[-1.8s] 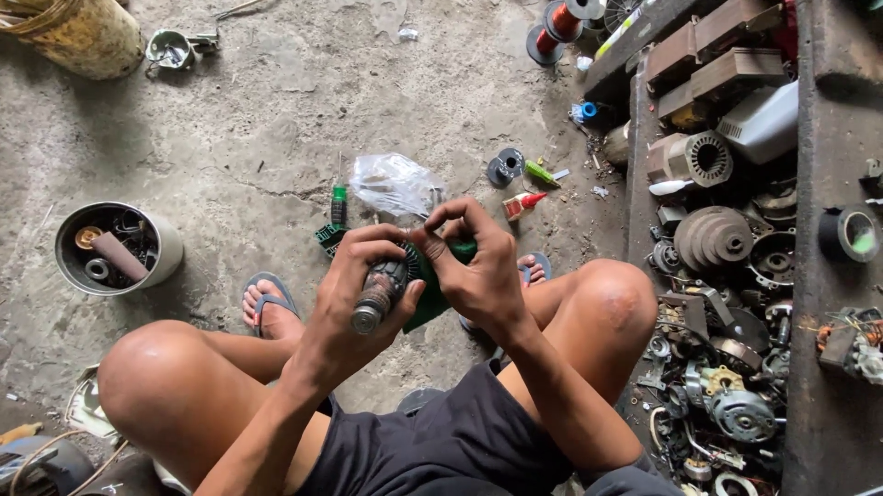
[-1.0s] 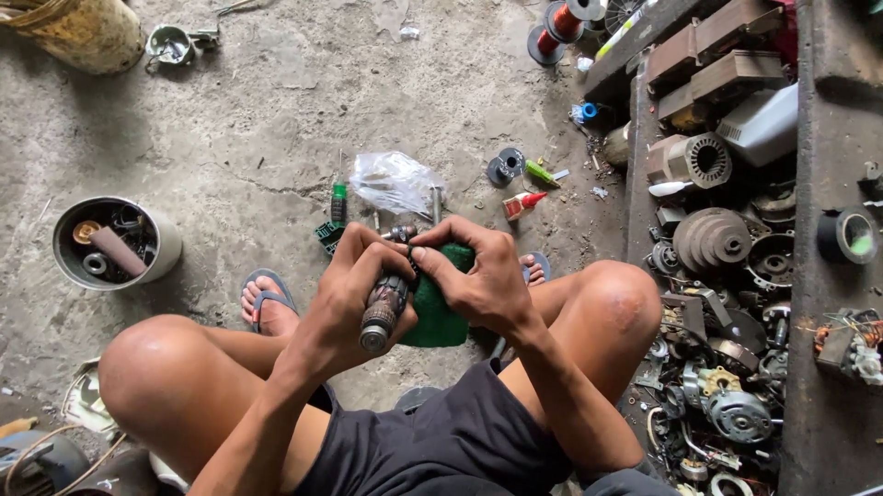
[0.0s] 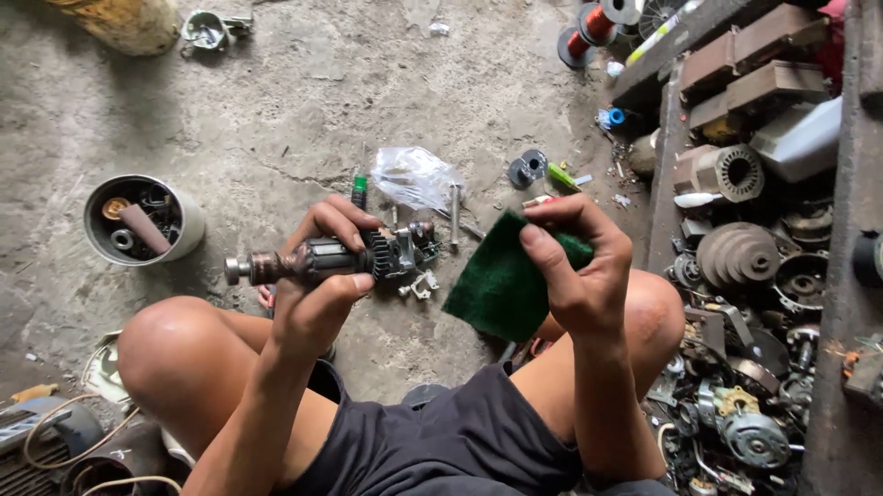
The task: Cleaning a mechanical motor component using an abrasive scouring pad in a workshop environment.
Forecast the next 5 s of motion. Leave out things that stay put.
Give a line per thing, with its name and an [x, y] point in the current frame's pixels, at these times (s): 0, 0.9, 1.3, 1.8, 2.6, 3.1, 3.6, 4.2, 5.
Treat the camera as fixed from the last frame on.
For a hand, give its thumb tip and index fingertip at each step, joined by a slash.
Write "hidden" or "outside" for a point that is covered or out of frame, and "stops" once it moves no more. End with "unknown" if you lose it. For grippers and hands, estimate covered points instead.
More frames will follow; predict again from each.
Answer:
metal motor armature: [323, 260] [377, 300] [393, 304] [406, 323] [336, 274] [363, 281] [397, 292] [392, 298] [382, 297]
green scouring pad: [506, 280] [458, 336] [455, 329] [482, 270] [526, 257] [504, 261] [469, 264] [491, 263] [469, 275]
left hand: [370, 281]/[353, 256] [405, 304]/[409, 283] [412, 311]/[419, 287] [424, 318]/[432, 299] [376, 300]/[362, 273] [406, 281]/[396, 266] [422, 281]/[417, 264] [425, 279]/[419, 265] [417, 284]/[408, 272]
right hand: [523, 229]/[523, 216] [439, 287]/[443, 278] [436, 278]/[438, 273] [497, 215]/[495, 218] [563, 198]/[579, 208] [545, 207]/[557, 219] [494, 230]/[509, 241] [517, 230]/[534, 237] [482, 276]/[507, 274]

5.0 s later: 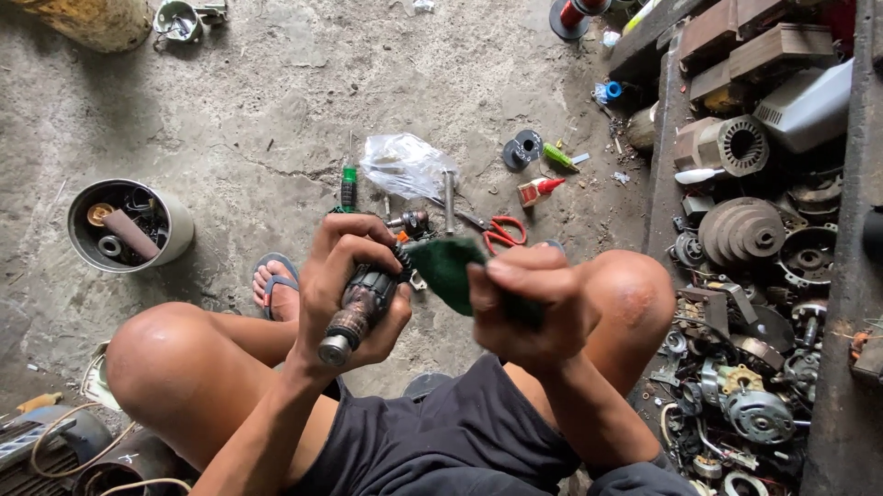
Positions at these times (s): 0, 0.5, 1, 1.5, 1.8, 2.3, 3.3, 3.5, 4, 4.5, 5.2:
metal motor armature: [366, 299] [331, 275] [310, 284] [357, 300] [359, 283] [365, 297] [423, 304] [395, 302] [361, 329] [365, 332] [377, 289]
green scouring pad: [458, 273] [489, 285] [494, 277] [466, 269] [461, 257] [454, 282] [499, 231] [458, 252] [410, 323] [424, 378] [503, 265]
left hand: [403, 283]/[393, 272] [381, 280]/[365, 258] [360, 303]/[339, 269] [392, 293]/[386, 277] [398, 265]/[380, 257] [411, 266]/[380, 268] [382, 294]/[428, 219] [408, 250]/[439, 229] [378, 260]/[397, 245] [387, 293]/[398, 271] [402, 297]/[391, 238]
right hand: [472, 274]/[498, 271] [505, 245]/[529, 252] [530, 232]/[555, 242] [503, 241]/[527, 244] [442, 273]/[501, 228] [427, 270]/[416, 257] [444, 258]/[464, 244] [425, 261]/[433, 232] [439, 288]/[396, 266] [435, 329]/[392, 321] [468, 284]/[472, 256]

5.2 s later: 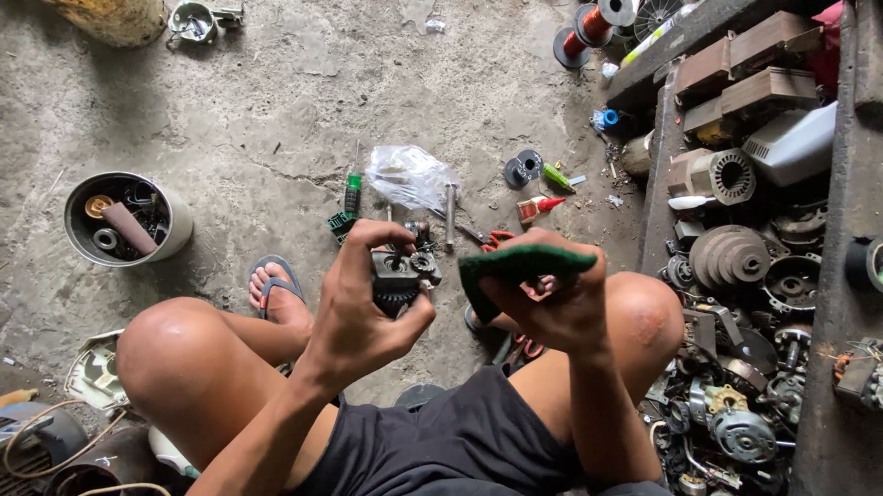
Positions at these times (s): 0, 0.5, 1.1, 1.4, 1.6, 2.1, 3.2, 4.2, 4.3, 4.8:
metal motor armature: [396, 285] [393, 286] [394, 291] [384, 289] [385, 285] [402, 288] [398, 303] [384, 280] [372, 283] [509, 246]
green scouring pad: [517, 266] [464, 252] [604, 203] [559, 217] [559, 220] [497, 280] [429, 264] [489, 231] [435, 262] [559, 232]
left hand: [418, 294]/[413, 236] [426, 299]/[410, 242] [420, 295]/[400, 240] [417, 296]/[391, 240] [418, 298]/[389, 243] [430, 295]/[402, 230] [415, 306]/[392, 230] [356, 234]/[370, 230] [342, 234]/[364, 220] [451, 259]/[449, 158]
right hand: [483, 283]/[488, 256] [424, 264]/[427, 252] [554, 190]/[525, 216] [503, 212]/[502, 236] [517, 218]/[511, 253] [441, 279]/[460, 278] [404, 291]/[414, 267] [468, 240]/[449, 269] [446, 259]/[421, 294] [509, 266]/[495, 253]

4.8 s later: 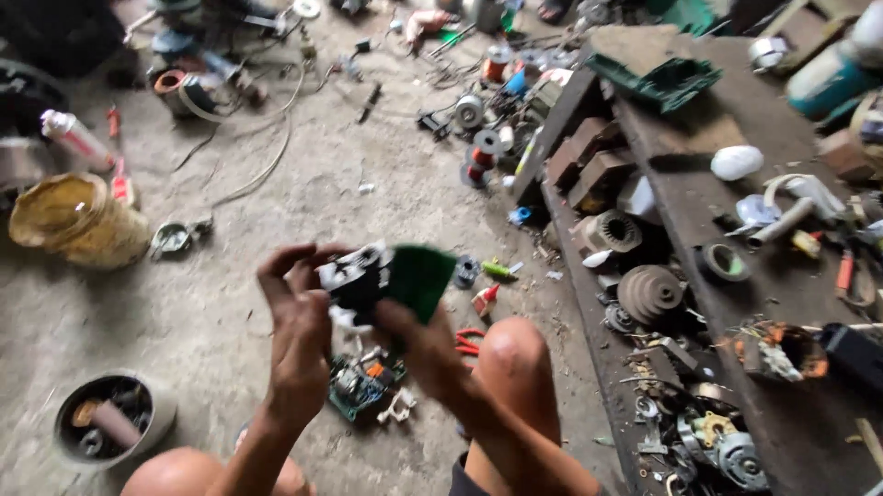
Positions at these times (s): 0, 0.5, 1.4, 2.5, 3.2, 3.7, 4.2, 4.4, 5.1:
metal motor armature: [359, 289] [313, 331] [290, 343] [310, 347] [299, 385] [296, 372] [285, 350] [281, 343] [270, 320]
green scouring pad: [418, 280] [384, 300] [385, 306] [375, 286] [335, 319] [355, 273] [308, 368] [294, 343] [276, 376]
left hand: [315, 305]/[306, 247] [276, 346]/[334, 270] [225, 271]/[295, 291] [290, 284]/[326, 305] [281, 309]/[326, 338] [271, 306]/[309, 330] [271, 304]/[320, 319] [249, 305]/[302, 308] [234, 303]/[282, 287]
right hand: [387, 312]/[381, 309] [364, 322]/[358, 342] [355, 299]/[353, 291] [354, 297]/[351, 223] [319, 332]/[308, 316] [334, 288]/[333, 268] [291, 359]/[268, 351] [292, 346]/[261, 325] [298, 375]/[254, 342]

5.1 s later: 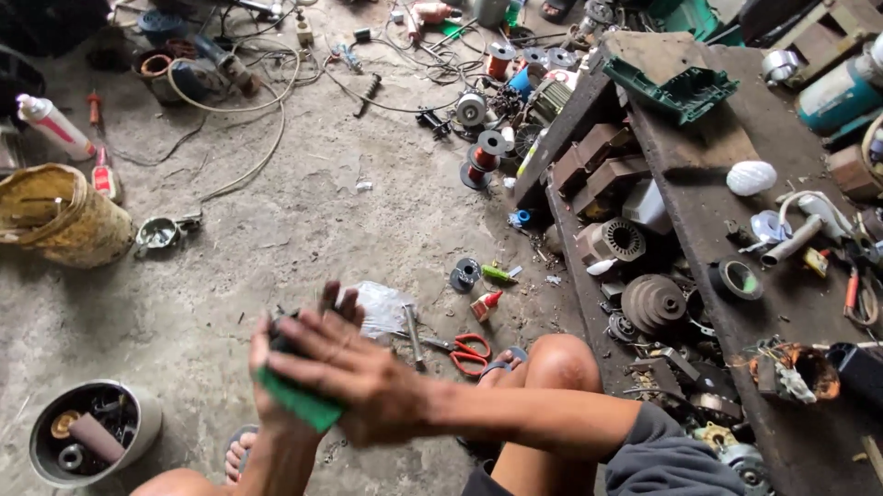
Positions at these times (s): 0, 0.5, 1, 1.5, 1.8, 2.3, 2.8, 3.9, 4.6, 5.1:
metal motor armature: [283, 335] [272, 350] [260, 358] [285, 349] [281, 371] [293, 347] [265, 341] [266, 334] [246, 339] [277, 336]
green scouring pad: [301, 395] [343, 348] [305, 414] [334, 358] [343, 367] [335, 336] [354, 294] [301, 381] [271, 394] [287, 396]
left hand: [248, 317]/[296, 301] [228, 313]/[266, 311] [211, 329]/[246, 320] [226, 342]/[269, 329] [238, 363]/[260, 348] [221, 325]/[259, 321] [209, 303]/[255, 305] [235, 314]/[277, 311] [204, 324]/[245, 330] [247, 323]/[280, 324]
right hand: [322, 394]/[280, 360] [350, 361]/[321, 331] [326, 427]/[285, 392] [317, 378]/[301, 330] [325, 384]/[311, 363] [326, 354]/[303, 309] [334, 304]/[327, 298] [317, 365]/[292, 333] [281, 412]/[251, 370] [301, 407]/[263, 379]

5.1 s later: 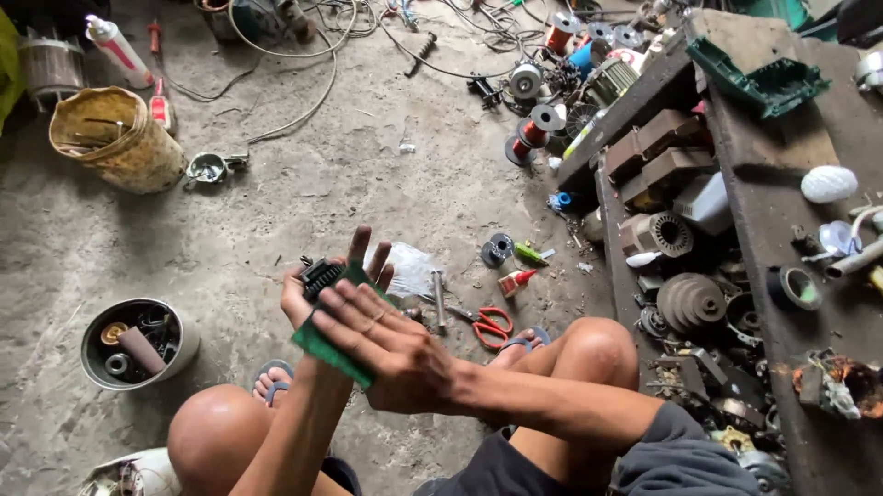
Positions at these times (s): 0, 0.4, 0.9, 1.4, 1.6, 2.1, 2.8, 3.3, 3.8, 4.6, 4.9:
metal motor armature: [323, 281] [322, 283] [339, 306] [320, 298] [345, 315] [316, 304] [364, 328] [339, 297] [371, 325] [354, 308] [347, 318]
green scouring pad: [335, 338] [359, 335] [325, 418] [359, 347] [346, 382] [358, 356] [457, 266] [465, 260] [395, 308] [413, 300] [389, 288]
left hand: [295, 265]/[328, 269] [298, 267]/[329, 267] [299, 268]/[334, 263] [297, 271]/[331, 277] [313, 275]/[346, 276] [291, 281]/[330, 284] [360, 310]/[369, 291] [366, 307]/[325, 255] [397, 318]/[389, 304] [370, 308]/[356, 281] [384, 311]/[368, 289]
right hand: [346, 351]/[315, 318] [351, 348]/[339, 313] [322, 453]/[289, 444] [365, 346]/[351, 315] [359, 426]/[331, 418] [369, 350]/[351, 317] [457, 274]/[438, 249] [456, 271]/[440, 240] [402, 306]/[380, 277] [412, 325]/[391, 295] [397, 335]/[369, 320]

